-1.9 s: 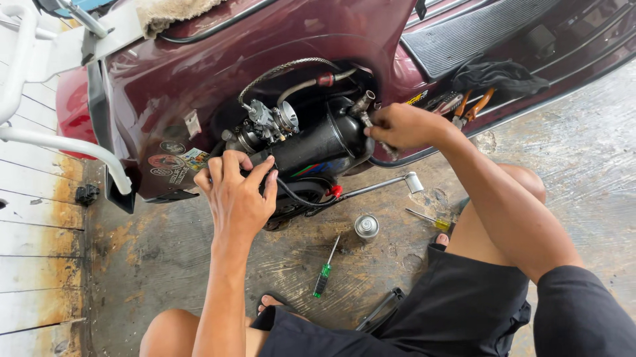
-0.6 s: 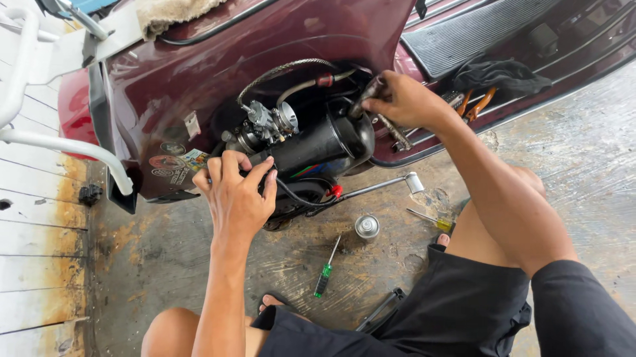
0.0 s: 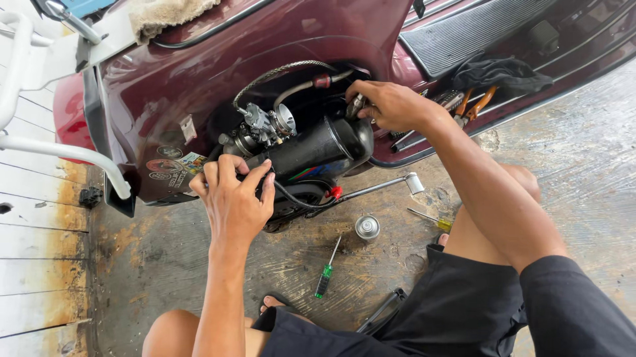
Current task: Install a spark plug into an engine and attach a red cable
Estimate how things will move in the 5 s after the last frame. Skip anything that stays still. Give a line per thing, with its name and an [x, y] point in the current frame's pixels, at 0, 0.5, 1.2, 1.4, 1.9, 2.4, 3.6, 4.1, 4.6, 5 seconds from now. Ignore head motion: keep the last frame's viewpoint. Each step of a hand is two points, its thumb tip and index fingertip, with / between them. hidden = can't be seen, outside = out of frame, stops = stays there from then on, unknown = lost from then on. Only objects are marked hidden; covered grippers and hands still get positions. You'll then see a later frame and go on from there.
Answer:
metal T-handle spark plug wrench: [362, 105] [361, 103] [364, 109] [366, 121] [356, 121] [367, 106] [366, 104] [366, 106] [368, 131] [346, 120]
left hand: [269, 174]/[265, 169] [270, 176]/[266, 168] [359, 151]/[351, 132] [351, 142]/[344, 137] [353, 160]/[349, 127] [408, 133]/[389, 131] [394, 122]/[398, 113] [390, 118]/[398, 106] [371, 153]/[384, 145] [329, 146]/[344, 133]
right hand: [356, 116]/[351, 100] [356, 111]/[373, 107] [364, 128]/[370, 90] [358, 125]/[356, 87] [357, 98]/[360, 90] [365, 101]/[359, 88] [361, 110]/[358, 96] [360, 106]/[354, 95] [352, 114]/[351, 101] [353, 98]/[363, 100]

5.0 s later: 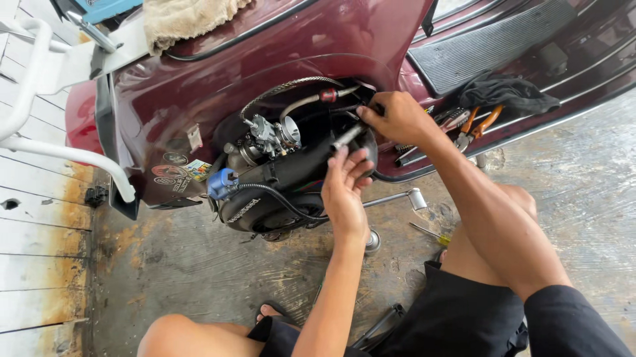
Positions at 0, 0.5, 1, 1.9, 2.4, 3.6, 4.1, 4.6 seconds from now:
metal T-handle spark plug wrench: [351, 134] [375, 121] [367, 120] [361, 141] [367, 119] [360, 143] [366, 127] [364, 140]
left hand: [333, 159]/[349, 147] [345, 171]/[344, 155] [346, 174]/[342, 157] [345, 173]/[342, 157] [349, 173]/[344, 158] [368, 176]/[347, 148] [358, 146]/[358, 142] [370, 140]/[366, 129]
right hand: [359, 113]/[369, 114] [365, 122]/[366, 104] [361, 125]/[359, 113] [353, 115]/[368, 114] [358, 122]/[363, 109] [351, 116]/[359, 115] [352, 115]/[361, 112] [353, 105]/[345, 92]

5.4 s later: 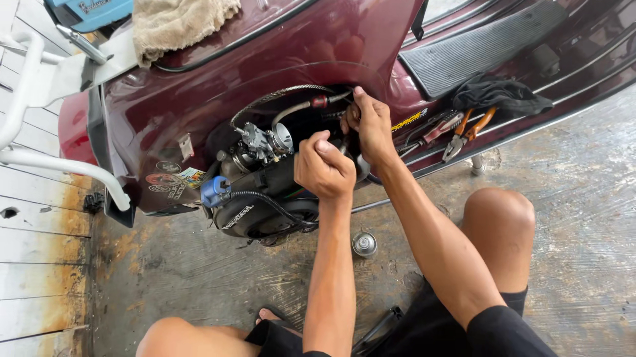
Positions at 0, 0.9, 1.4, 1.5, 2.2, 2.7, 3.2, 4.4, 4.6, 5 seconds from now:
metal T-handle spark plug wrench: [345, 141] [334, 132] [338, 133] [342, 134] [363, 137] [368, 139] [380, 151] [362, 147] hidden hidden
left hand: [318, 143]/[328, 134] [289, 96]/[299, 108] [294, 96]/[304, 110] [304, 102]/[313, 114] [407, 146]/[400, 153] [409, 162]/[410, 158] [381, 160]/[396, 153] [364, 145]/[392, 152] [359, 150]/[388, 160] [356, 153]/[386, 168]
right hand: [357, 88]/[356, 117] [360, 92]/[357, 116] [362, 92]/[359, 116] [365, 91]/[362, 115] [360, 88]/[372, 116] [347, 97]/[368, 119] [335, 120]/[342, 118] [338, 121]/[358, 124] stops

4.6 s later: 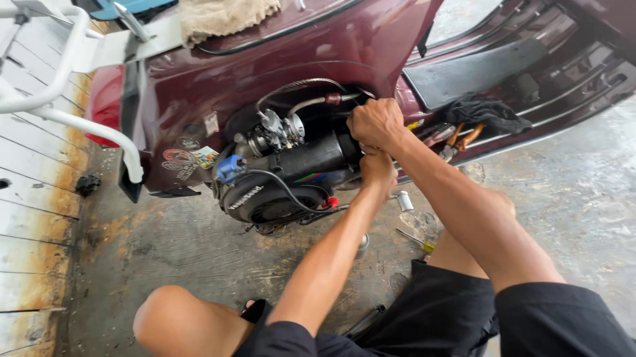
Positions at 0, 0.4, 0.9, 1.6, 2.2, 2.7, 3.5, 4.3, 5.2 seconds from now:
metal T-handle spark plug wrench: hidden hidden hidden hidden hidden [375, 147] [425, 161] [464, 82] [470, 80]
left hand: [367, 147]/[391, 159] [363, 150]/[388, 166] [368, 153]/[380, 164] [363, 153]/[377, 166] [365, 155]/[376, 163] [374, 141]/[395, 154] [414, 182]/[411, 181] [337, 250]/[343, 245] [314, 159]/[374, 146]
right hand: [351, 119]/[366, 125] [351, 119]/[363, 124] [356, 115]/[363, 123] [358, 115]/[363, 124] [360, 114]/[365, 121] [357, 114]/[369, 118] [439, 175]/[440, 167] [481, 81]/[488, 86] [518, 123]/[521, 104]

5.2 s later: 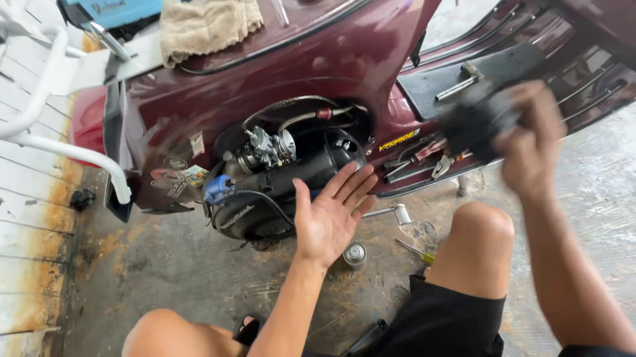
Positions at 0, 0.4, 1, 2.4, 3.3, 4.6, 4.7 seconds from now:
black rag: [480, 124] [331, 225] [266, 287] [387, 224] [349, 219] [359, 221] [357, 224]
ignition cable with red spark plug cap: [323, 223] [323, 223] [323, 223] [347, 223] [350, 228] [358, 237] [358, 235]
left hand: [295, 180]/[356, 164] [302, 221]/[336, 202] [219, 266]/[268, 253] [336, 236]/[337, 228] [353, 241]/[326, 239] [357, 251]/[324, 241] [356, 251]/[322, 241]
right hand: [502, 137]/[505, 118] [328, 245]/[307, 208] [270, 328]/[255, 280] [402, 223]/[400, 204] [360, 213]/[357, 228] [383, 202]/[367, 215] [376, 203]/[365, 218]

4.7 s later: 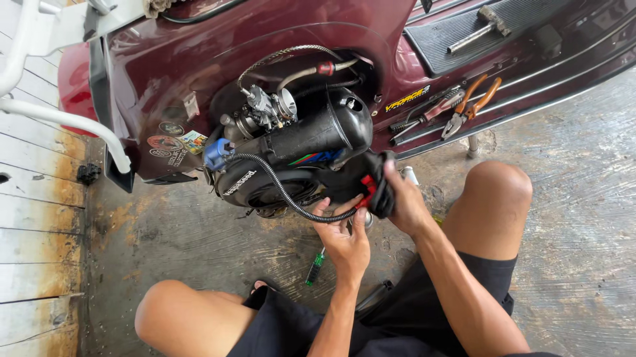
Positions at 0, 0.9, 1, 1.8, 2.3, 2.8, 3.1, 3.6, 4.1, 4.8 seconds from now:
black rag: [365, 181] [377, 185] [372, 184] [390, 175] [387, 174] [377, 182] [382, 173] [381, 172] [367, 179] [365, 177]
ignition cable with red spark plug cap: [366, 193] [357, 206] [356, 205] [370, 191] [353, 195] [356, 191] [366, 190] [362, 193] [361, 195] [347, 196]
left hand: [364, 210]/[329, 200] [359, 212]/[325, 204] [359, 210]/[325, 202] [359, 210]/[329, 202] [320, 215]/[304, 223] [358, 200]/[356, 190] [359, 201]/[359, 190] [351, 193]/[358, 192] [354, 201]/[355, 194] [346, 197]/[350, 199]
right hand: [385, 160]/[373, 176] [355, 191]/[356, 187] [363, 184]/[362, 188] [406, 160]/[395, 170] [373, 189]/[379, 190] [375, 180]/[373, 191] [393, 157]/[379, 184] [374, 170]/[370, 188] [372, 146]/[359, 183] [361, 174]/[361, 188]

